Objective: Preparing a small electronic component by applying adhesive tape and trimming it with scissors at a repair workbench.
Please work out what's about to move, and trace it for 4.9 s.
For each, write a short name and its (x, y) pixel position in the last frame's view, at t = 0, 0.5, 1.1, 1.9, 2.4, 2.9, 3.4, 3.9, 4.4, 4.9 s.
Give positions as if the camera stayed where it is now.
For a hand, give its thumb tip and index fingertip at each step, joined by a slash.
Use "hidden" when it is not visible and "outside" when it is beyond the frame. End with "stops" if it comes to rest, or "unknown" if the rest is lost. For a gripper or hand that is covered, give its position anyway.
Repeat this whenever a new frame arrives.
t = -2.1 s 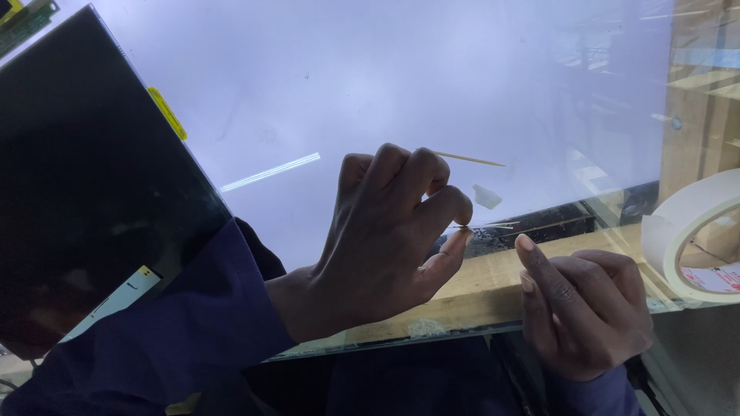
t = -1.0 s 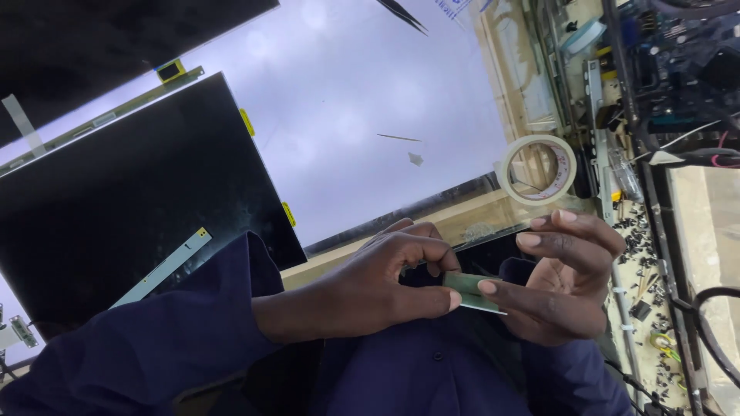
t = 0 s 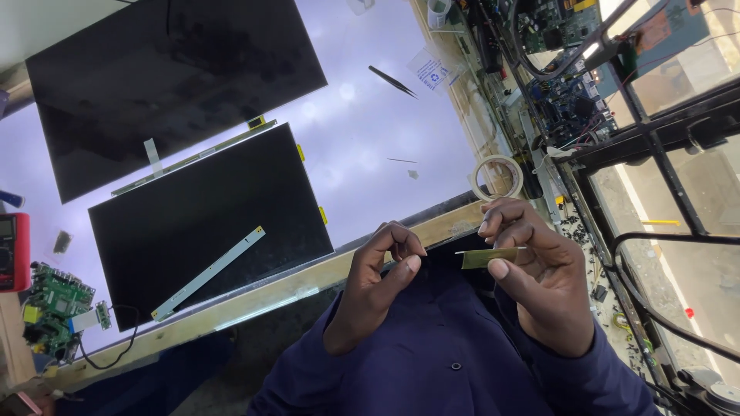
small yellow flex film chip: (489, 258) (409, 213) (392, 207) (392, 209) (392, 210) (390, 208) (388, 208) (388, 208) (396, 212) (396, 209)
left hand: (415, 256)/(421, 259) (380, 217)/(388, 220) (368, 212)/(371, 213) stops
right hand: (490, 261)/(504, 266) (411, 216)/(419, 218) (400, 216)/(407, 217) (401, 218)/(407, 219) (401, 219)/(406, 217) (393, 214)/(400, 213) (389, 211)/(395, 211) (390, 212)/(396, 212) (398, 214)/(405, 213) (396, 210)/(403, 210)

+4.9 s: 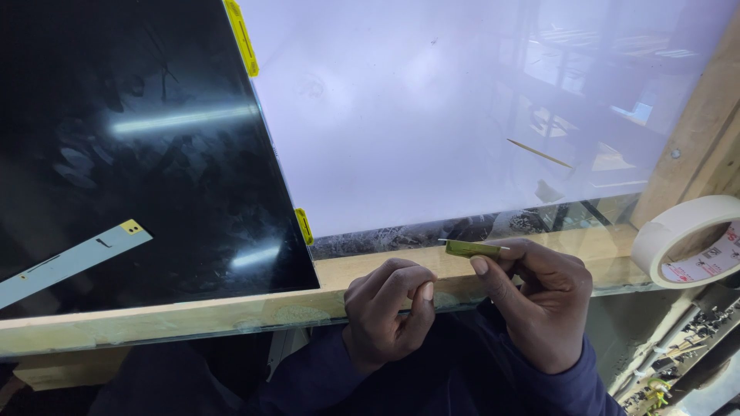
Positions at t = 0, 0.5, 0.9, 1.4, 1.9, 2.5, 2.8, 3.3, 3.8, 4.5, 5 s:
small yellow flex film chip: (473, 248) (469, 225) stops
long dark green blade: hidden hidden hidden hidden hidden hidden hidden hidden hidden outside (695, 298)
left hand: (427, 281)/(433, 283) (430, 288)/(438, 293) (461, 307)/(474, 305) (451, 313)/(464, 311) (461, 328)/(471, 333) (449, 325)/(462, 330) (447, 326)/(461, 334) (443, 318)/(456, 331) (438, 319)/(453, 330) outside (473, 295)/(482, 275)
right hand: (476, 258)/(491, 260) (530, 281)/(542, 250) unknown

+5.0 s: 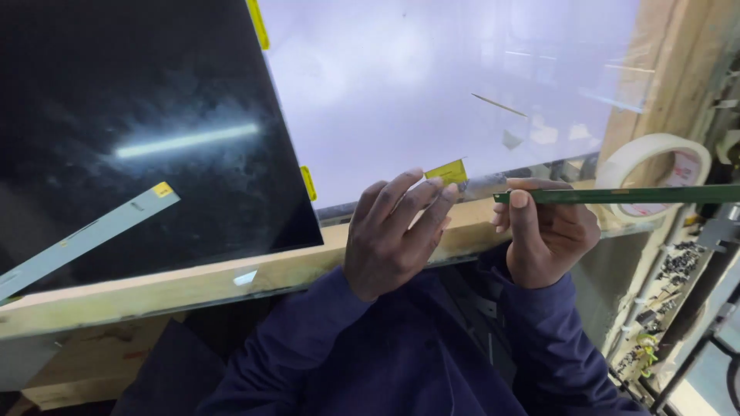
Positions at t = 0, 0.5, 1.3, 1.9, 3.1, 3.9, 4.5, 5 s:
long dark green blade: (624, 195) (569, 174) (561, 176) (562, 177) (566, 178) (565, 179) (562, 178) (575, 180)
left hand: (449, 213)/(454, 192) (436, 192)/(448, 162) stops
right hand: (515, 193)/(514, 183) (483, 162)/(493, 154) (478, 159)/(489, 157) (485, 159)/(495, 156) (486, 157)/(499, 154) (484, 157)/(494, 154) (479, 159)/(490, 155) (495, 160)/(506, 158)

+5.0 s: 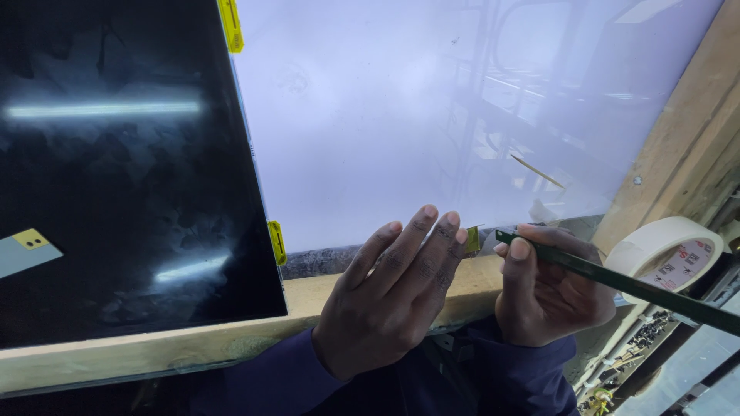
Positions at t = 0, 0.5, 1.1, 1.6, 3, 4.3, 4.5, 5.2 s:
small yellow flex film chip: (471, 239) (463, 246) (463, 239) (445, 245) (436, 241) stops
long dark green blade: (622, 282) (633, 298) (625, 256) (630, 289) (568, 300) (566, 294) stops
left hand: (449, 272)/(467, 233) (428, 293)/(448, 263) (457, 273)/(497, 264) (463, 228)/(482, 235) (439, 269)/(447, 245) stops
right hand: (521, 237)/(530, 232) (504, 318)/(476, 310) (513, 308)/(482, 306) (542, 301)/(506, 291) (476, 250)/(483, 243) (475, 249)/(484, 240) (477, 250)/(487, 244) (485, 246)/(491, 238)

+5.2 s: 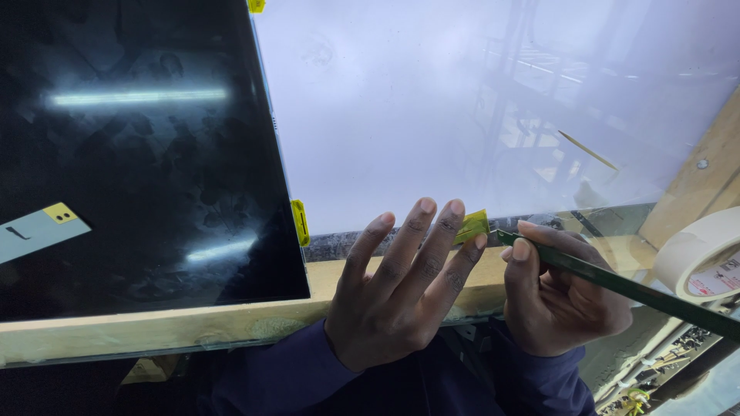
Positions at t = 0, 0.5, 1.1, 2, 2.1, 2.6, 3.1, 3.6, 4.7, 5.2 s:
long dark green blade: (622, 287) (627, 288) (621, 296) (625, 294) (623, 295) (626, 291) (640, 290) (627, 294) (617, 293) (621, 290)
left hand: (474, 255)/(481, 231) (473, 255)/(480, 231) (475, 255)/(482, 233) (473, 256)/(482, 232) (475, 256)/(483, 234) (472, 258)/(483, 232) (468, 267)/(488, 251) (451, 274)/(473, 254) (443, 268)/(466, 242) (442, 264)/(467, 242)
right hand: (525, 235)/(532, 227) (529, 237)/(538, 230) (511, 241)/(522, 229) (521, 239)/(530, 230) (511, 240)/(523, 230) (518, 239)/(529, 229) (536, 241)/(541, 232) (508, 245)/(526, 236) (503, 240)/(517, 232) (518, 241)/(530, 233)

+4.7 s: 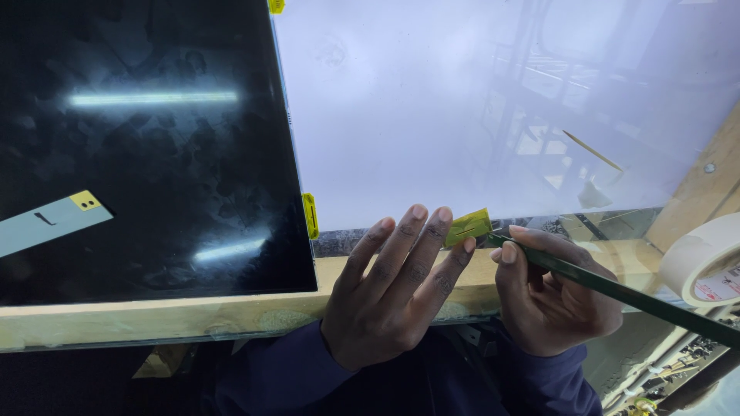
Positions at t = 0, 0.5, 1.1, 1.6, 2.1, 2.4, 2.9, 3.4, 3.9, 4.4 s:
small yellow flex film chip: (468, 228) (469, 227) (460, 230) (453, 228) (455, 227) (457, 228) stops
long dark green blade: (620, 291) (624, 288) (593, 312) (568, 311) (564, 309) (567, 308) (574, 311) (571, 312) (585, 302) (603, 296)
left hand: (448, 262)/(471, 237) (447, 258)/(472, 237) (428, 280)/(446, 256) (417, 277)/(434, 249) (425, 269)/(433, 247) stops
right hand: (508, 237)/(522, 230) (523, 238)/(535, 231) (494, 262)/(507, 251) (472, 257)/(487, 249) (468, 253)/(480, 245) (470, 255)/(484, 247) (478, 256)/(493, 248) (472, 252)/(489, 246) (489, 251)/(503, 243) (504, 243)/(518, 239)

